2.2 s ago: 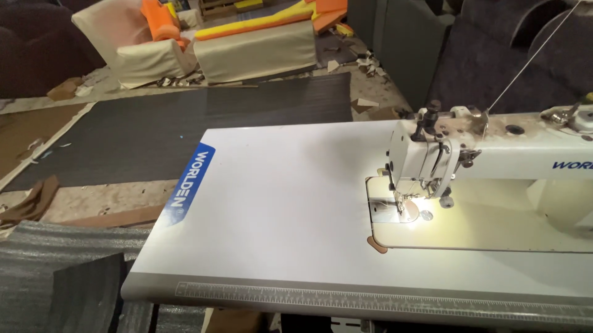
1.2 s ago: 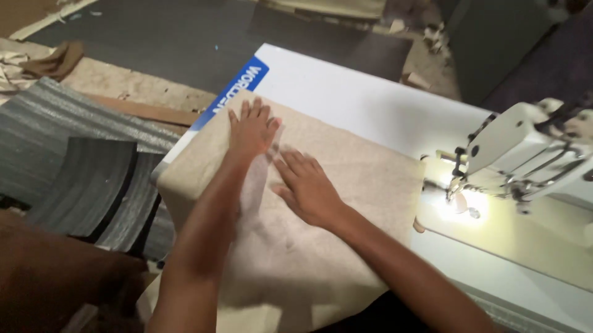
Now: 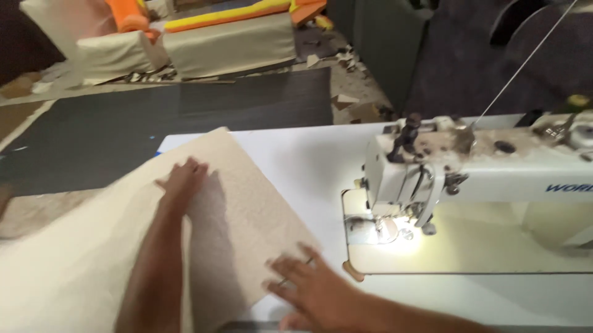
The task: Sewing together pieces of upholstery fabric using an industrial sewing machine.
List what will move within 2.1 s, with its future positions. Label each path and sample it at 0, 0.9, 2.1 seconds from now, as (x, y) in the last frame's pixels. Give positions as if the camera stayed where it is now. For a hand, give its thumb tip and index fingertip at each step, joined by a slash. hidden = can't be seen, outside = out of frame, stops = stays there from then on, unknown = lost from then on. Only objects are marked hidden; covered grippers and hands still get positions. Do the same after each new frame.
large beige upholstery fabric: (190, 236) (217, 296) outside
left hand: (206, 165)/(200, 163) outside/(262, 327) (219, 315)/(207, 280)
right hand: (282, 319)/(267, 280) (298, 294)/(289, 254) (392, 274)/(409, 251)

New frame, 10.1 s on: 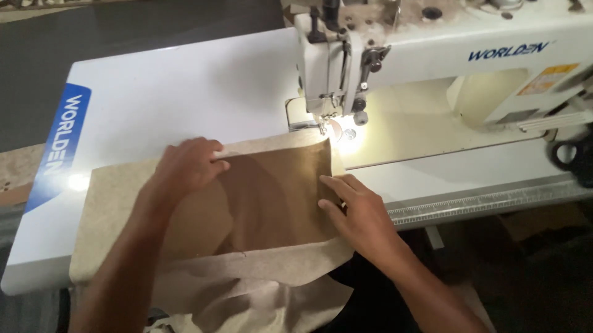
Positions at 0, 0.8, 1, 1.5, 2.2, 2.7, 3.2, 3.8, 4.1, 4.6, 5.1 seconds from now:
large beige upholstery fabric: (218, 268) (218, 268) (218, 268) (218, 268) (218, 268) (218, 268) (218, 268) (218, 268) (141, 194) (138, 188) (138, 199)
brown fabric panel: (250, 203) (234, 216) (243, 211) (239, 213) (239, 214) (249, 213) (239, 215) (264, 211) (258, 202) stops
left hand: (225, 166)/(217, 156) (296, 183)/(298, 163) (301, 187)/(300, 173) (302, 190)/(300, 173) (299, 189)/(295, 175) (301, 189)/(298, 175) (297, 185)/(292, 162) (290, 171)/(290, 165) (293, 152)/(290, 140) (298, 154)/(288, 151) (300, 153)/(289, 150)
right hand: (321, 205)/(322, 175) (321, 232)/(314, 209) (343, 244)/(348, 204) (471, 257)/(492, 238) (541, 243)/(544, 246) (371, 251)/(408, 209) (553, 281)/(585, 287) (323, 215)/(317, 199) (322, 194)/(326, 172) (323, 198)/(324, 173) (325, 200)/(323, 170)

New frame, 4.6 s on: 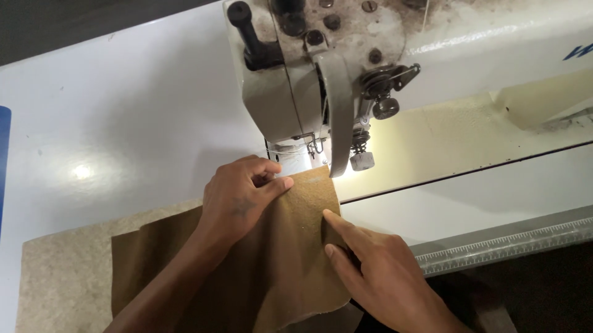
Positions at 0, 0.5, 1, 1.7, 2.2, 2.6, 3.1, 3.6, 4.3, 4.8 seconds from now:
large beige upholstery fabric: (74, 282) (76, 303) outside outside outside outside outside outside (216, 322) (208, 321)
brown fabric panel: (236, 268) (239, 266) (240, 275) (228, 255) (225, 250) (231, 260) (233, 251) (234, 249) (233, 234) (222, 234)
left hand: (288, 182)/(276, 174) (292, 181)/(277, 172) (295, 185)/(286, 171) (316, 211)/(302, 186) (316, 205)/(301, 181) (318, 205)/(302, 180) (320, 200)/(307, 166) (209, 218)/(179, 199) (135, 250)/(98, 231) (143, 258)/(130, 244)
right hand: (331, 250)/(328, 208) (333, 254)/(327, 204) (340, 231)/(334, 211) (337, 222)/(325, 179) (336, 215)/(325, 173) (340, 220)/(328, 183) (340, 218)/(332, 193) (360, 262)/(345, 226) (355, 263)/(349, 256) (367, 270)/(342, 260)

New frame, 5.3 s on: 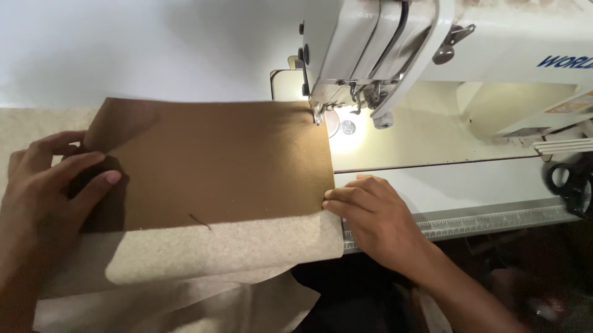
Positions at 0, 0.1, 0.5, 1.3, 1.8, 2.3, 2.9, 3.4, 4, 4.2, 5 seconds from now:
large beige upholstery fabric: (181, 254) (181, 248) (178, 234) (186, 239) (198, 232) (186, 252) (191, 241) (195, 237) (191, 239) (186, 252) (138, 220)
brown fabric panel: (213, 164) (214, 157) (210, 139) (217, 127) (225, 133) (209, 126) (206, 129) (210, 129) (214, 127) (214, 133) (233, 143)
left hand: (112, 181)/(97, 162) (113, 176)/(98, 156) (114, 157)/(99, 140) (206, 168)/(210, 160) (8, 176)/outside (252, 174)/(269, 146) (270, 187)/(296, 171) (272, 180)/(296, 164) (283, 174)/(305, 157) (283, 184)/(309, 156) (315, 174)/(322, 150)
right hand: (344, 214)/(329, 203) (344, 208)/(329, 196) (343, 193)/(327, 181) (345, 187)/(329, 167) (345, 192)/(334, 173) (273, 282)/(264, 225) (266, 297)/(261, 240) (266, 292)/(262, 235) (263, 282)/(264, 217) (261, 281)/(262, 212) (258, 275)/(269, 223)

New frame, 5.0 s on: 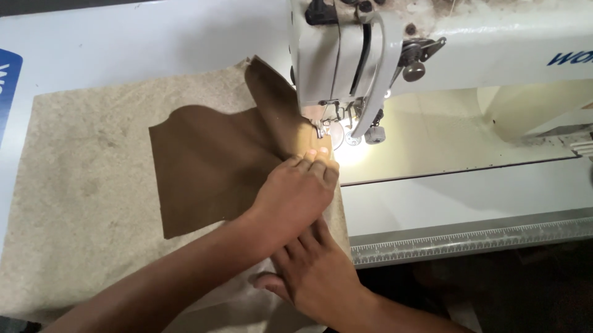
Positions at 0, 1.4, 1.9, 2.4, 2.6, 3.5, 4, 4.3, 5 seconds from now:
large beige upholstery fabric: (148, 231) (156, 235) (135, 242) (179, 209) (183, 210) (157, 219) (157, 213) (155, 206) (153, 181)
brown fabric panel: (236, 157) (254, 160) (260, 157) (281, 207) (284, 202) (280, 194) (279, 188) (277, 181) (273, 167)
left hand: (317, 185)/(324, 161) (310, 206)/(319, 171) (230, 227)/(235, 216) (174, 227)/(144, 198) (175, 228)/(149, 202) (251, 178)/(231, 152) (237, 168)/(225, 136) (233, 164)/(232, 145) (232, 142)/(232, 135)
right hand: (259, 284)/(272, 234) (265, 258)/(258, 218) (288, 233)/(289, 209) (348, 246)/(330, 234) (357, 251)/(335, 234) (349, 245)/(323, 226) (353, 234)/(331, 219) (353, 233)/(330, 215) (344, 204)/(321, 190)

